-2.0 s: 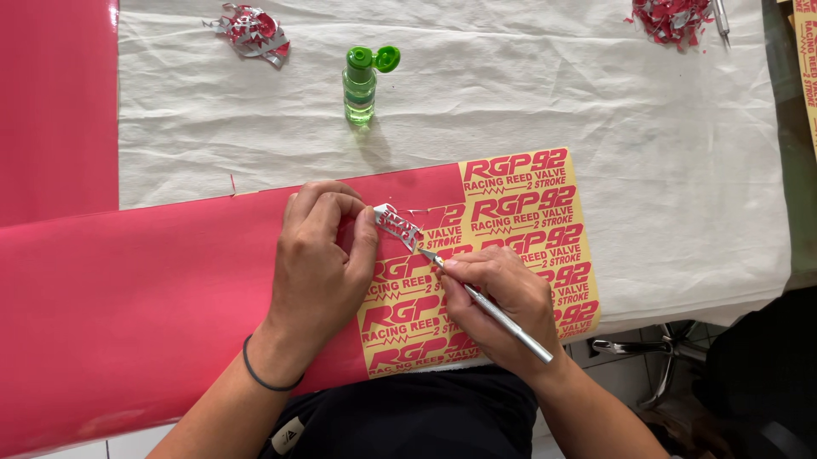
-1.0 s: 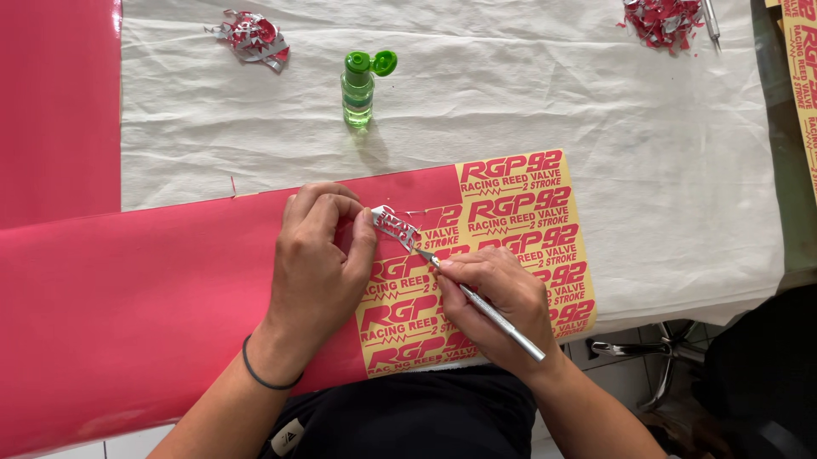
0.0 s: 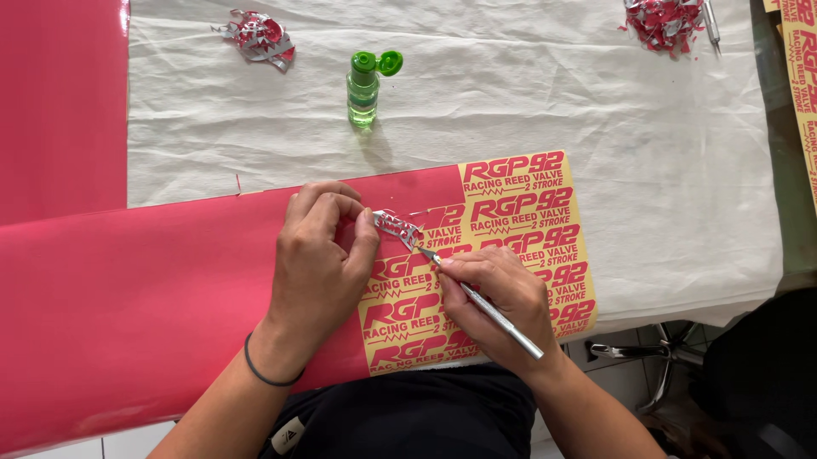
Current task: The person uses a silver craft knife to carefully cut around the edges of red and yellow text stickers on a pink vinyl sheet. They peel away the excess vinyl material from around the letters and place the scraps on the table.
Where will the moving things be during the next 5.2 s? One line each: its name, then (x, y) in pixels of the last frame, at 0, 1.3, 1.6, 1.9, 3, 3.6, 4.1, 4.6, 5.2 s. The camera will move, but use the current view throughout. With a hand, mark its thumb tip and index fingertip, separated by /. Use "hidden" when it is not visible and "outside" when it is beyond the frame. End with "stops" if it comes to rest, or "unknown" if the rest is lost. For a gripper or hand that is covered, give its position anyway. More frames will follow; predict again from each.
silver craft knife: (479, 301) (472, 282) (456, 294) (524, 291) (474, 297) (470, 292) (468, 291) (469, 291) (475, 306)
right hand: (437, 276)/(439, 271) (437, 262)/(436, 244) (421, 282)/(409, 258) (480, 270)/(477, 247) (432, 268)/(438, 264) (431, 264)/(437, 261) (431, 262)/(437, 259) (429, 262)/(437, 261) (431, 272)/(436, 271)

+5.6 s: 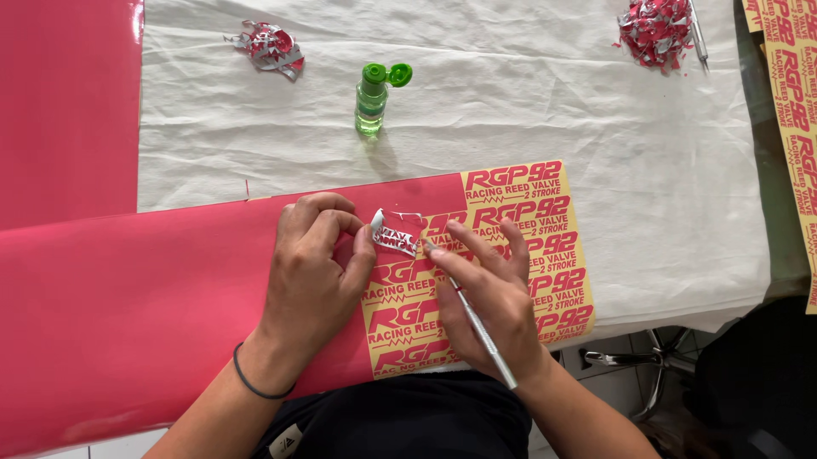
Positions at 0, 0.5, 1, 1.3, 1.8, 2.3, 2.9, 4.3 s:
silver craft knife: (470, 315) (467, 314) (455, 314) (540, 286) (475, 301) (470, 299) (467, 304) (447, 316)
strip of red and silver excess vinyl: (394, 236) (386, 234) (385, 236) (382, 233) (384, 234) (384, 233) (381, 231) (373, 230)
left hand: (365, 227)/(361, 234) (356, 227)/(352, 237) (354, 227)/(351, 238) (347, 229)/(344, 238) (347, 229)/(344, 238) (347, 228)/(344, 238) (343, 227)/(340, 236) (333, 224)/(332, 233)
right hand: (437, 279)/(431, 257) (437, 276)/(429, 245) (423, 284)/(408, 261) (522, 256)/(512, 215) (431, 277)/(443, 267) (431, 272)/(440, 267) (428, 271)/(437, 269) (412, 279)/(406, 255)

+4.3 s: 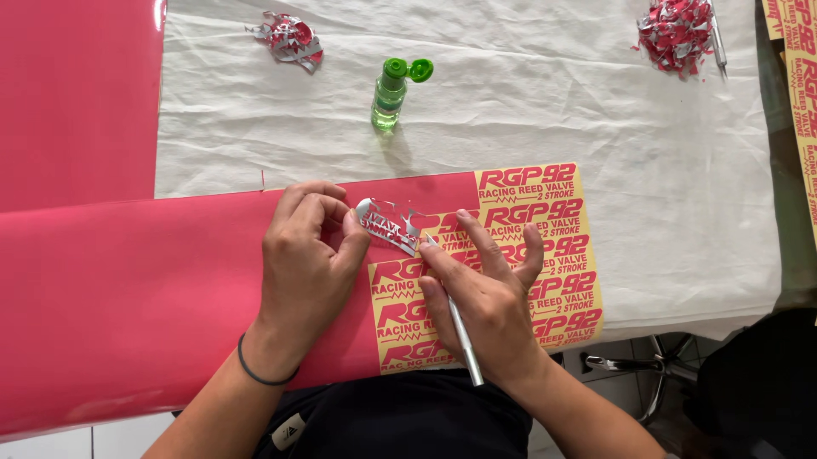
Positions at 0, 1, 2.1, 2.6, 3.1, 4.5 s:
silver craft knife: (457, 312) (476, 293) (473, 295) (472, 300) (473, 285) (466, 297)
strip of red and silver excess vinyl: (387, 224) (389, 230) (370, 231) (365, 230) stops
left hand: (347, 216)/(345, 225) (352, 224)/(348, 231) (320, 218)/(319, 225) (315, 216)/(312, 226) stops
right hand: (424, 274)/(418, 250) (433, 270)/(446, 265) (438, 269)/(443, 260) (432, 274)/(437, 269) (443, 255)/(446, 251) (426, 283)/(423, 272)

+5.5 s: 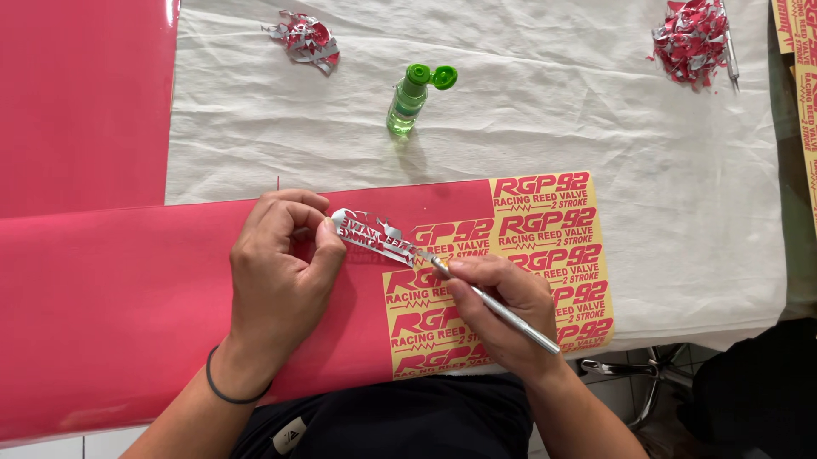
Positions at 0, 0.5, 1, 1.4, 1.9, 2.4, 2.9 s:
silver craft knife: (489, 301) (468, 305) (495, 307) (487, 304) (478, 300) (492, 303) (486, 291)
strip of red and silver excess vinyl: (373, 236) (372, 237) (367, 234) (364, 233) (361, 232) (362, 237) (351, 242)
left hand: (325, 225)/(323, 234) (322, 225)/(323, 234) (316, 221)/(317, 232) (311, 217)/(314, 229) (306, 217)/(309, 231) (312, 225)/(310, 238) (296, 211)/(296, 227)
right hand: (451, 287)/(449, 270) (429, 294)/(430, 274) (458, 286)/(460, 273) (448, 288)/(448, 273) (445, 284)/(444, 271) (451, 288)/(451, 269) (446, 271)/(452, 258)

